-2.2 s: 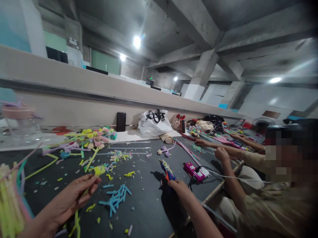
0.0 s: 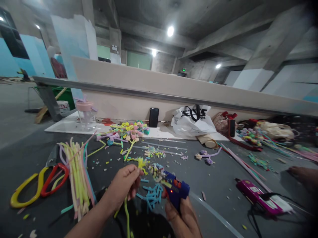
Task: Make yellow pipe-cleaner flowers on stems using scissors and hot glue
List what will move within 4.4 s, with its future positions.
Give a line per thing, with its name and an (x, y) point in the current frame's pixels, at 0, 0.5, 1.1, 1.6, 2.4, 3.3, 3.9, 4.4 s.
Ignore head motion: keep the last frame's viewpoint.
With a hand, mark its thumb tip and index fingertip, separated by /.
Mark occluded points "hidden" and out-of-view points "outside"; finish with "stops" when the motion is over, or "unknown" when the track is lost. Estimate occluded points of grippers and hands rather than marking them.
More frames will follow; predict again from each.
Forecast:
blue hot glue gun: (173, 187) (177, 187) (175, 189) (176, 188) (172, 191) (186, 192) (205, 192) (199, 196)
left hand: (142, 168)/(142, 175) (144, 170)/(141, 179) (143, 170)/(144, 178) (143, 173)/(139, 183) (140, 179)/(141, 187) (144, 172)/(143, 178) (143, 171)/(142, 177) (141, 170)/(142, 178)
right hand: (168, 202)/(168, 188) (169, 200)/(170, 186) (170, 208)/(170, 190) (172, 206)/(171, 190) (169, 211)/(170, 192) (182, 202)/(176, 192) (204, 191)/(200, 191) (204, 203)/(210, 214)

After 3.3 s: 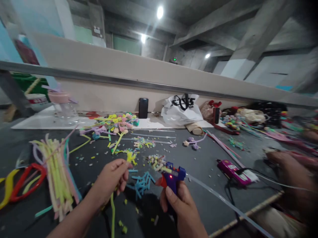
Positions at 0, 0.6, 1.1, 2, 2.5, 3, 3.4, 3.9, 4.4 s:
yellow pipe-cleaner flower on stem: (131, 158) (130, 157) (129, 158) (129, 158) (133, 162) (133, 162) (134, 163) (133, 162) (136, 163)
blue hot glue gun: (171, 177) (190, 175) (185, 179) (185, 176) stops
short blue pipe-cleaner piece: hidden hidden hidden (142, 165) (137, 167) stops
left hand: (131, 163)/(131, 169) (131, 162)/(131, 167) (129, 161)/(130, 168) (129, 160)/(126, 171) (132, 166)/(126, 177) (131, 168)/(126, 180) (130, 170)/(126, 178) (131, 170)/(125, 179) (135, 168)/(126, 178)
right hand: (169, 186)/(164, 178) (190, 173)/(187, 174) (190, 184)/(195, 193) (149, 164)/(146, 166) (144, 162)/(142, 165) (142, 164)/(141, 166) (144, 164)/(140, 167) (141, 164)/(139, 167) (148, 159)/(145, 163)

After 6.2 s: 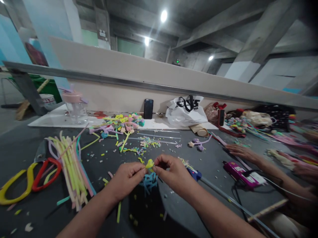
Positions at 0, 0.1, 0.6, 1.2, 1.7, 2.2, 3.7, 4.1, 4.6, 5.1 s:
yellow pipe-cleaner flower on stem: (150, 165) (150, 164) (151, 166) (145, 160) (144, 157) (146, 158) (132, 148) (137, 157) (141, 159) (143, 159)
short blue pipe-cleaner piece: (151, 169) (150, 169) (151, 171) (145, 161) (144, 157) (147, 160) (134, 147) (137, 160) hidden hidden
left hand: (146, 170)/(138, 180) (146, 170)/(138, 180) (147, 171)/(139, 182) (143, 163)/(145, 173) (142, 162)/(144, 168) (144, 166)/(141, 175) (134, 154)/(138, 155) (136, 160)/(137, 166) (144, 164)/(142, 171) (147, 163)/(146, 169)
right hand: (154, 168)/(154, 168) (153, 169)/(153, 169) (152, 172)/(154, 171) (163, 172)/(161, 167) (155, 180)/(154, 176) (147, 168)/(148, 163) (157, 164)/(158, 162) (161, 172)/(158, 172) (164, 173)/(158, 169) (157, 167)/(155, 168)

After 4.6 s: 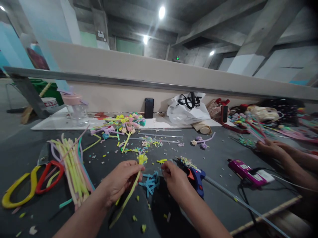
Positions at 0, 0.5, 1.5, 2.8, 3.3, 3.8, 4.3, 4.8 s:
yellow pipe-cleaner flower on stem: (142, 160) (144, 159) (148, 164) (150, 164) (149, 164) stops
short blue pipe-cleaner piece: (160, 173) (156, 172) (151, 167) hidden hidden (151, 168) (154, 165) (153, 171)
left hand: (145, 165)/(143, 172) (148, 164)/(147, 170) (152, 172)/(150, 178) (151, 169)/(149, 179) (152, 170)/(148, 181) (149, 169)/(146, 178) (146, 163)/(148, 171) (147, 166)/(145, 179)
right hand: (166, 173)/(160, 169) (158, 168)/(157, 169) (156, 166)/(152, 165) (158, 166)/(152, 168) (157, 166)/(151, 168) (156, 166)/(151, 169) (163, 165)/(160, 167) (161, 171)/(157, 171)

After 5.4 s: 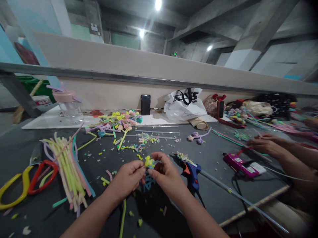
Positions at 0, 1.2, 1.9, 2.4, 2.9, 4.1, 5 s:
yellow pipe-cleaner flower on stem: (149, 163) (148, 161) (144, 160) (146, 161) (146, 161) (146, 159) (143, 157)
blue hot glue gun: (192, 171) (192, 171) (191, 167) (196, 172) (181, 180) (188, 172) (193, 169)
left hand: (148, 166)/(145, 177) (145, 166)/(142, 179) (144, 165)/(141, 178) (142, 167)/(141, 176) (142, 168)/(141, 177) (144, 163)/(141, 178) (143, 162)/(145, 169)
right hand: (150, 171)/(151, 157) (176, 173)/(174, 162) (191, 172)/(197, 168) (193, 185)/(186, 172) (180, 198)/(171, 186) (188, 182)/(179, 177) (191, 165)/(187, 176)

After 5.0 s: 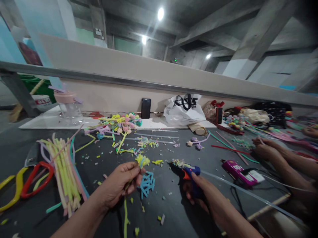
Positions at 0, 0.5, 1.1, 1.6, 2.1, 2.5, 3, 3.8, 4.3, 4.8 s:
yellow pipe-cleaner flower on stem: (142, 161) (140, 160) (145, 164) (147, 169) (145, 171) (144, 171) (142, 161) (140, 158) (143, 156) (138, 160)
short blue pipe-cleaner piece: hidden hidden hidden (155, 163) (150, 162) (146, 161) (141, 160) (141, 160) (143, 157) (139, 160)
left hand: (141, 167)/(143, 174) (141, 165)/(140, 175) (140, 170)/(136, 180) (140, 174)/(138, 183) (144, 178)/(143, 184) (144, 178)/(143, 187) (137, 168)/(135, 180) (135, 170)/(138, 176) (138, 171)/(143, 171) (131, 161)/(136, 160)
right hand: (190, 172)/(186, 183) (172, 178)/(170, 182) (156, 170)/(153, 171) (160, 164)/(159, 166) (153, 172)/(152, 175) (154, 173)/(150, 177) (145, 169)/(140, 168) (136, 165)/(133, 166) (140, 163)/(137, 165) (138, 165)/(136, 167)

